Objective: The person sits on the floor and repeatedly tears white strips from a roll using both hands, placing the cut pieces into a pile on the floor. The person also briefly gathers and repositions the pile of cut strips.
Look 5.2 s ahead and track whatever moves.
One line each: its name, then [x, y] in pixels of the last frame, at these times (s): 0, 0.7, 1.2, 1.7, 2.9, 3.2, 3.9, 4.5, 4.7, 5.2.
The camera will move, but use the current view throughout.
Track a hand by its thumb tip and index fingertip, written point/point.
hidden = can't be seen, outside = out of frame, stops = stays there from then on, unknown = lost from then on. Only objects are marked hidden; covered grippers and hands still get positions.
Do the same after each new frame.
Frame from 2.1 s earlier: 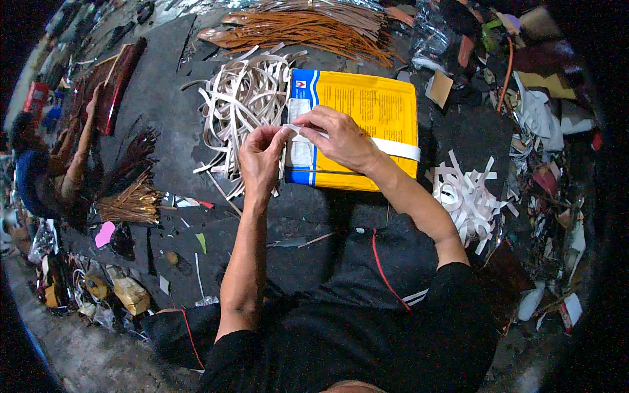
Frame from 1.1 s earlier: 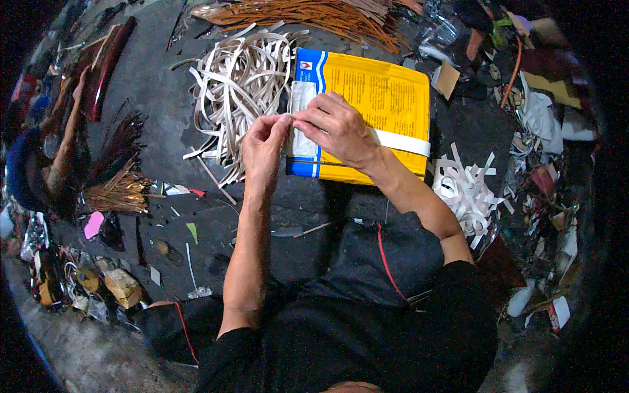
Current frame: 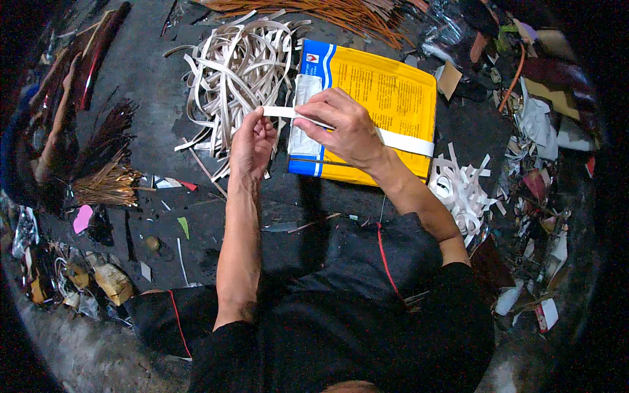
white strip: [387, 138] [389, 139] [384, 133] [321, 118] [280, 114] [272, 113] [253, 116] [226, 100] [236, 52] hidden
left hand: [256, 109]/[262, 111] [277, 109]/[280, 116] [244, 108]/[253, 113] [278, 109]/[280, 118] [263, 112]/[266, 117] [255, 110]/[256, 115] [236, 117]/[237, 121] [195, 66]/[203, 62] [221, 40]/[231, 33] [263, 83]/[257, 79]
right hand: [304, 122]/[304, 111] [310, 123]/[307, 113] [305, 119]/[304, 111] [308, 121]/[307, 111] [310, 122]/[308, 112] [308, 121]/[310, 115] [310, 121]/[308, 114] [324, 117]/[322, 104] [343, 116]/[343, 100] [445, 117]/[441, 109]

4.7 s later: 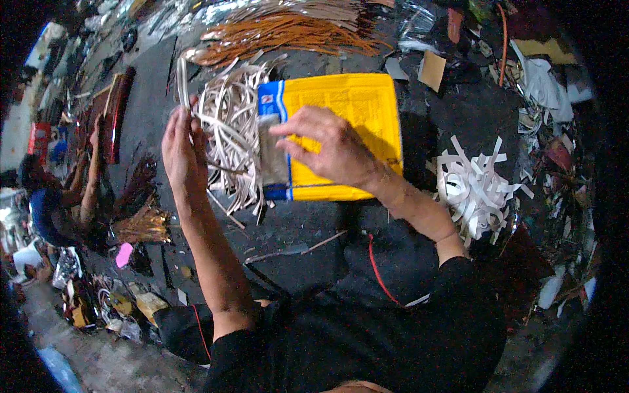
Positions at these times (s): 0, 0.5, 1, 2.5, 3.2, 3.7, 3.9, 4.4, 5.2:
white strip: hidden hidden hidden [395, 180] [306, 148] [366, 153] [364, 152] [354, 153] [358, 149]
left hand: [186, 112]/[195, 102] [239, 130]/[239, 125] [262, 131]/[255, 119] [369, 163]/[371, 155] [261, 143]/[262, 137] [261, 145]/[262, 148] stops
right hand: [283, 146]/[280, 134] [407, 113]/[403, 105] [395, 167]/[391, 153] [408, 190]/[406, 187] [301, 141]/[296, 129] [282, 145]/[273, 139] [286, 149]/[273, 143] [273, 152]/[272, 143] [276, 152]/[271, 144]

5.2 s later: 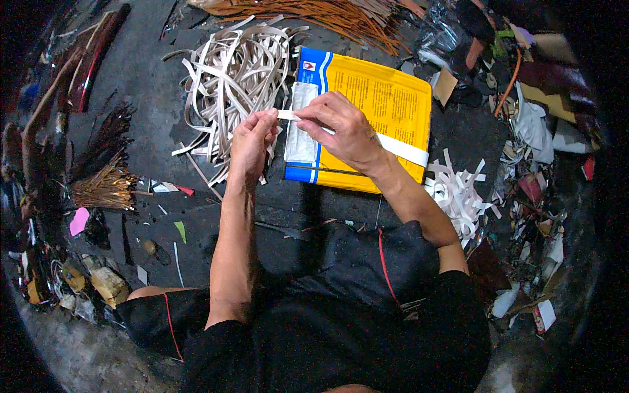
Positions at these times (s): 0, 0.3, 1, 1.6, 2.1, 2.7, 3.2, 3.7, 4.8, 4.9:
white strip: [389, 143] [387, 141] [383, 139] [315, 121] [281, 114] [274, 114] [261, 114] [249, 113] [242, 111] [245, 109]
left hand: [273, 112]/[276, 117] [259, 115]/[262, 118] [272, 110]/[276, 117] [229, 107]/[266, 114] [261, 108]/[265, 115] [263, 110]/[267, 117] [245, 112]/[248, 118] [220, 112]/[222, 118] [268, 105]/[274, 114] [275, 105]/[281, 114]

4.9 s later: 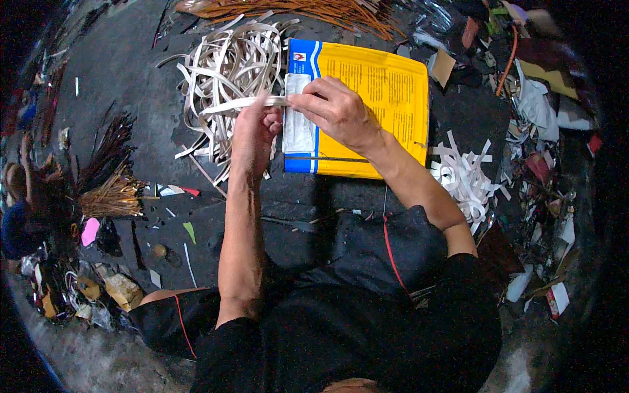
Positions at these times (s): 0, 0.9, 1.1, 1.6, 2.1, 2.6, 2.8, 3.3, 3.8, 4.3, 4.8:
white strip: [238, 103] [241, 95] [238, 97] [248, 100] [196, 77] hidden hidden hidden hidden hidden hidden
white strip: hidden hidden hidden hidden hidden hidden hidden [446, 162] [433, 178] [400, 164] [393, 142]
left hand: [268, 96]/[275, 104] [286, 94]/[276, 100] [285, 94]/[279, 98] [274, 97]/[278, 104] [211, 68]/[218, 75] [198, 89]/[199, 100] [210, 101]/[213, 102] [393, 169]/[400, 133] [407, 156]/[405, 141] [356, 166]/[336, 155] [287, 147]/[271, 146]
right hand: [304, 110]/[296, 101] [305, 120]/[304, 106] [304, 117]/[301, 97] [302, 116]/[298, 100] [331, 122]/[327, 107] [423, 145]/[427, 149] [437, 167]/[439, 170] [451, 171]/[447, 167] [431, 193]/[451, 159] [444, 173]/[442, 170] [476, 148]/[471, 149]

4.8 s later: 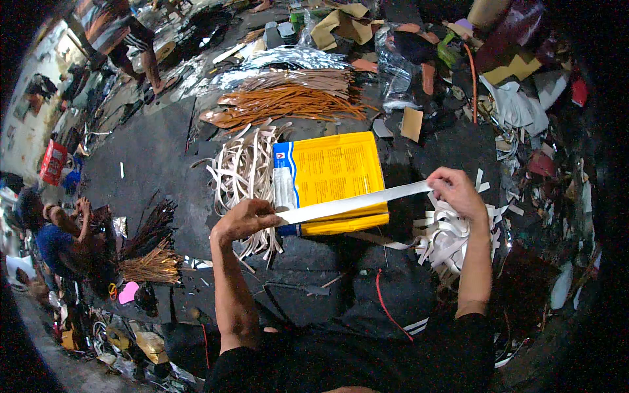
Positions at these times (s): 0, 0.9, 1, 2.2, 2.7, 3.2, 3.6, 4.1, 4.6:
white strip: [354, 202] [357, 191] [356, 191] [347, 192] [347, 191] [349, 190] [343, 190] [344, 192] [294, 195]
left hand: [278, 220]/[271, 222] [274, 194]/[273, 194] [274, 194]/[273, 195] [273, 193]/[277, 197] [271, 194]/[277, 197] [258, 202]/[264, 203] [273, 192]/[278, 199] [253, 197]/[261, 201] [271, 193]/[277, 199]
right hand: [433, 181]/[432, 184] [287, 193]/[285, 187] [289, 192]/[286, 186] [285, 198]/[283, 192] stops

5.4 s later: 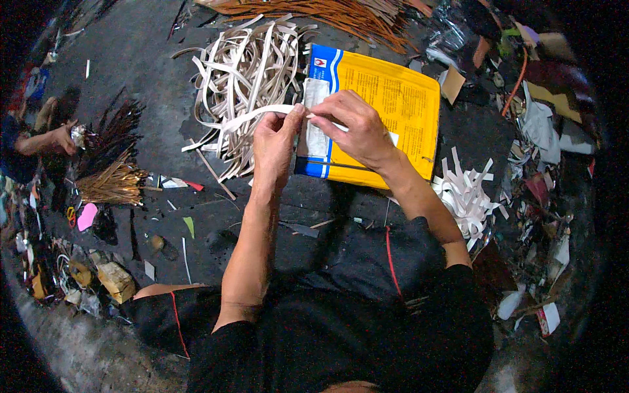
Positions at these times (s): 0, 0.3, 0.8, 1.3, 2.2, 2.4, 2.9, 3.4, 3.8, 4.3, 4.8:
white strip: [307, 113] [298, 111] [275, 110] [276, 112] [255, 111] [254, 106] [257, 103] [242, 8] hidden hidden hidden
white strip: hidden hidden hidden hidden hidden hidden hidden hidden hidden [462, 164] [406, 170]
left hand: [295, 108]/[299, 116] [295, 106]/[296, 116] [282, 107]/[284, 116] [267, 110]/[268, 117] [221, 110]/[232, 112] [259, 104]/[277, 108] [299, 108]/[296, 110] [213, 36]/[213, 11] [235, 90]/[237, 77] [397, 160]/[401, 127] [350, 136]/[354, 127]
right hand: [317, 122]/[321, 115] [311, 120]/[311, 111] [315, 123]/[316, 114] [319, 121]/[320, 114] [313, 122]/[311, 115] [315, 122]/[311, 114] [316, 137]/[316, 119] [396, 117]/[392, 101] [457, 189]/[456, 187] [466, 176]/[467, 177] [425, 188]/[433, 177]

